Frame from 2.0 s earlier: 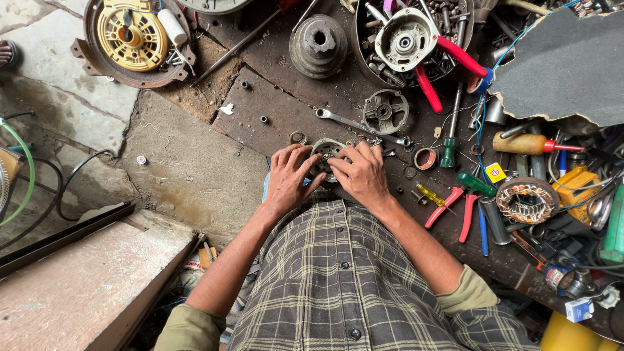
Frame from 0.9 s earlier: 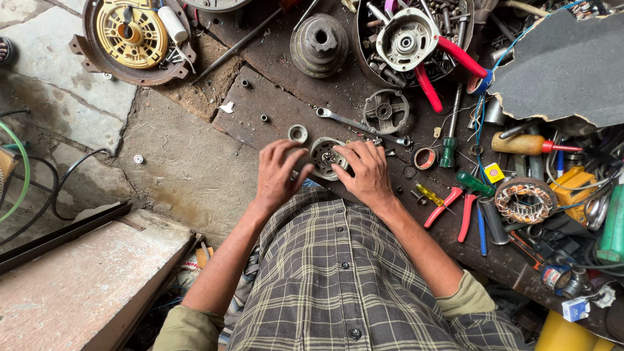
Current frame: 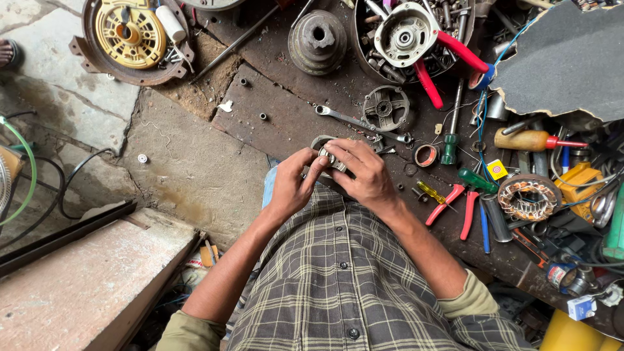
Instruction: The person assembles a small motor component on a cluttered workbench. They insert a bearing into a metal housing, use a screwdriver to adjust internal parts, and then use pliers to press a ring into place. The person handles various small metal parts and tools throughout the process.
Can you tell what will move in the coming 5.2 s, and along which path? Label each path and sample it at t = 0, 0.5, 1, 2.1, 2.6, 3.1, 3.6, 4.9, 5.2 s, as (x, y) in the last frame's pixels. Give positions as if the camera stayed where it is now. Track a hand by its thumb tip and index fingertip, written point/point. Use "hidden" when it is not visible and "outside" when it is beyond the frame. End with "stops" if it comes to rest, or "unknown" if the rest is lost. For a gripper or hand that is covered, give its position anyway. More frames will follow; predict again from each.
left hand: (324, 160)/(322, 159) (299, 150)/(299, 139) (313, 182)/(301, 146) (310, 172)/(301, 149) (308, 170)/(302, 146) (321, 169)/(321, 150) (321, 169)/(316, 148) (310, 163)/(311, 149) (317, 165)/(316, 148)
right hand: (330, 171)/(328, 144) (338, 170)/(343, 149) (323, 165)/(328, 145) (319, 167)/(326, 146) (322, 169)/(329, 149) (330, 168)/(334, 147) (331, 166)/(336, 146) (322, 168)/(324, 148) (323, 171)/(328, 147)

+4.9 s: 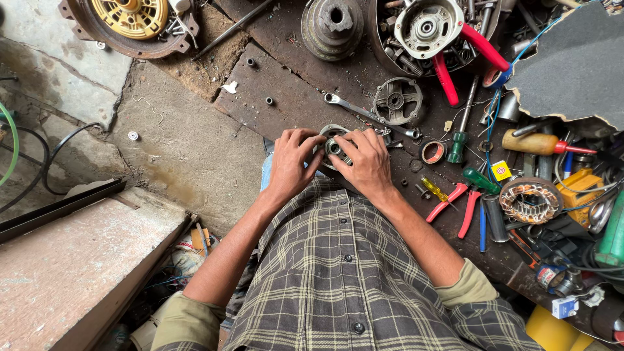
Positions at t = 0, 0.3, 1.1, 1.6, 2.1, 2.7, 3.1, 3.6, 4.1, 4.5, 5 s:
round grey metal motor housing: (333, 146) (337, 147) (343, 150) (346, 142) (348, 148) (333, 151) (332, 150) (334, 152) (330, 155) (333, 153) (339, 150)
small yellow-handled screwdriver: (434, 189) (434, 189) (434, 189) (434, 189) (474, 156) (353, 147) (341, 150) (348, 151) (345, 155) (342, 157) (439, 168)
left hand: (322, 154)/(324, 140) (328, 156)/(329, 139) (340, 157)/(342, 136) (343, 153)/(342, 129) (342, 157)/(341, 132) (332, 162)/(333, 138) (334, 159)/(333, 137) (333, 161)/(332, 138) (331, 161)/(329, 139) (334, 162)/(333, 140) (337, 161)/(337, 139)
right hand: (333, 159)/(337, 138) (334, 163)/(341, 138) (421, 162)/(425, 154) (439, 184)/(440, 173) (450, 165)/(472, 138) (346, 151)/(352, 131) (336, 154)/(340, 137) (342, 154)/(342, 137) (330, 151)/(325, 131) (342, 163)/(341, 148) (436, 178)/(439, 171)

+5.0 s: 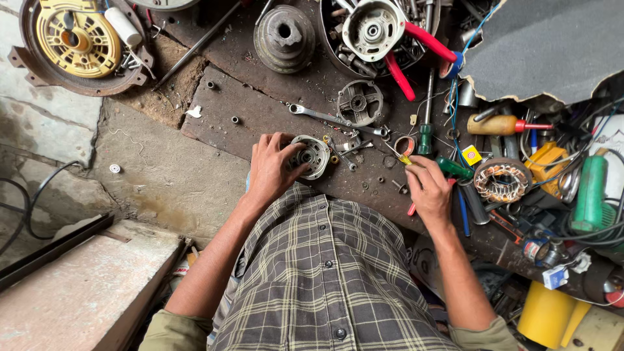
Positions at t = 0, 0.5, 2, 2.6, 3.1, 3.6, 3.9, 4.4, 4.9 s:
round grey metal motor housing: (308, 157) (309, 158) (309, 158) (316, 162) (310, 168) (298, 169) (285, 153) (272, 148) (259, 147)
small silver bearing cup: (305, 156) (303, 158) (307, 159) (314, 162) (309, 172) (298, 165) (287, 150) (270, 146) (259, 146)
small yellow-handled screwdriver: (405, 160) (415, 167) stops
left hand: (308, 168)/(304, 146) (307, 167)/(303, 145) (292, 163)/(284, 157) (295, 174)/(289, 158) (302, 171)/(297, 152) (291, 175)/(291, 157) (278, 150)/(282, 140) (263, 150)/(266, 146) (256, 142)/(251, 142)
right hand: (407, 169)/(408, 162) (397, 189)/(394, 178) (306, 167)/(316, 132) (312, 168)/(315, 136) (316, 181)/(319, 148) (304, 178)/(304, 152) (292, 156)/(291, 125) (276, 170)/(285, 118) (264, 159)/(272, 103)

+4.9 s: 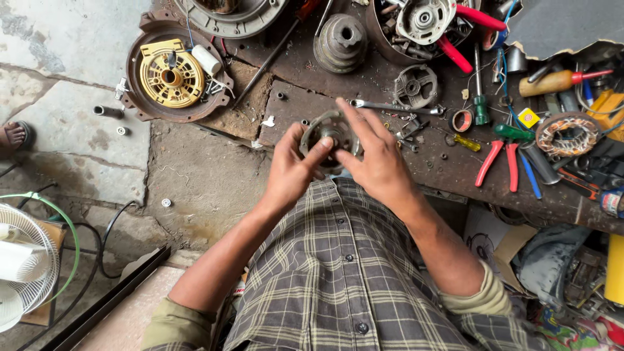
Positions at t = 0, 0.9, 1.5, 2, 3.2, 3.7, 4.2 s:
round grey metal motor housing: (330, 142) (322, 149) (323, 151) (312, 155) (276, 152) (285, 153) (303, 145)
small silver bearing cup: (330, 141) (322, 147) (321, 148) (313, 150) hidden hidden hidden
left hand: (328, 138)/(319, 139) (320, 152)/(309, 148) (320, 159)/(313, 149) (311, 163)/(309, 144) (263, 143)/(291, 132) (267, 150)/(291, 149) (284, 141)/(310, 141)
right hand: (334, 153)/(340, 98) (331, 158)/(332, 132) (334, 156)/(340, 140) (321, 161)/(322, 149) (314, 154)/(309, 135) (306, 150)/(301, 137) (331, 140)/(324, 129)

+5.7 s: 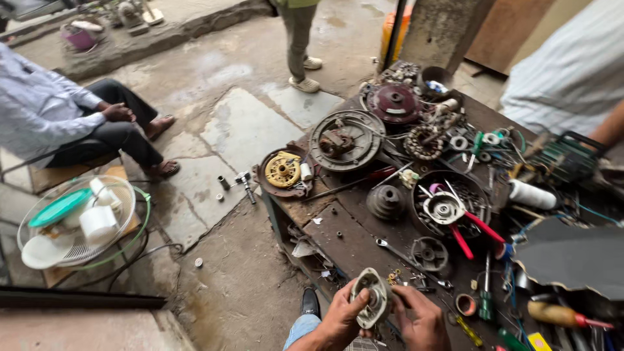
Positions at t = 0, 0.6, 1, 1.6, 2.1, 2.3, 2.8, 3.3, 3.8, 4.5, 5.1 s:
round grey metal motor housing: (371, 298) (375, 320) (384, 320) (387, 288) (386, 299) (388, 302) (393, 301) (405, 304) (408, 306) (400, 296) (394, 294)
small silver bearing cup: (371, 296) (377, 319) (385, 320) hidden hidden hidden hidden (407, 302) (411, 305) (402, 294) (399, 295)
left hand: (366, 290)/(378, 285) (374, 308)/(384, 304) (380, 313)/(389, 302) (386, 293)/(392, 275) (387, 302)/(395, 289) (395, 305)/(399, 290) (391, 299)/(398, 286) (407, 303)/(413, 290) (410, 301)/(417, 285) (403, 296)/(406, 276) (389, 288)/(394, 281)
right hand: (396, 303)/(396, 287) (386, 334)/(378, 308) (386, 328)/(385, 304) (395, 289)/(392, 266) (404, 306)/(403, 291) (402, 300)/(401, 287) (415, 306)/(410, 280) (406, 316)/(408, 281) (411, 322)/(414, 283) (408, 303)/(399, 291) (410, 309)/(412, 289)

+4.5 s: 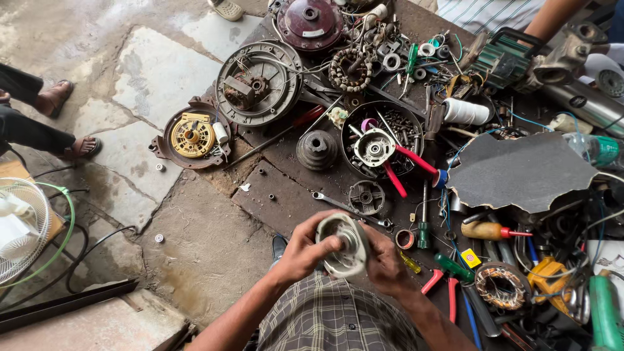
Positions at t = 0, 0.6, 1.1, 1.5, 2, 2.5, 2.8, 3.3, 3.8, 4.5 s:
round grey metal motor housing: (342, 246) (340, 238) (345, 238) (337, 248) (335, 240) (329, 228) (324, 230) (314, 225) (290, 209) (262, 196)
small silver bearing cup: (344, 243) (342, 244) (339, 245) (338, 246) (334, 236) (329, 226) (323, 228) (314, 225) (290, 209) hidden
short dark steel bolt: hidden hidden hidden hidden hidden hidden hidden (314, 225) (290, 209) (269, 196)
left hand: (342, 248)/(347, 222) (332, 237)/(340, 225) (338, 238)/(350, 228) (334, 239)/(341, 231) (324, 226)/(341, 227) (327, 222)/(324, 203) (321, 229)/(318, 207) (275, 209)/(308, 204) (258, 188)/(291, 196) (251, 168)/(281, 179)
right hand: (351, 251)/(342, 238) (358, 249)/(358, 230) (359, 233)/(355, 230) (348, 248)/(338, 248) (344, 245)/(351, 234) (344, 234)/(337, 213) (339, 242)/(338, 216) (321, 228)/(321, 210) (301, 211)/(304, 194) (258, 233)/(267, 204)

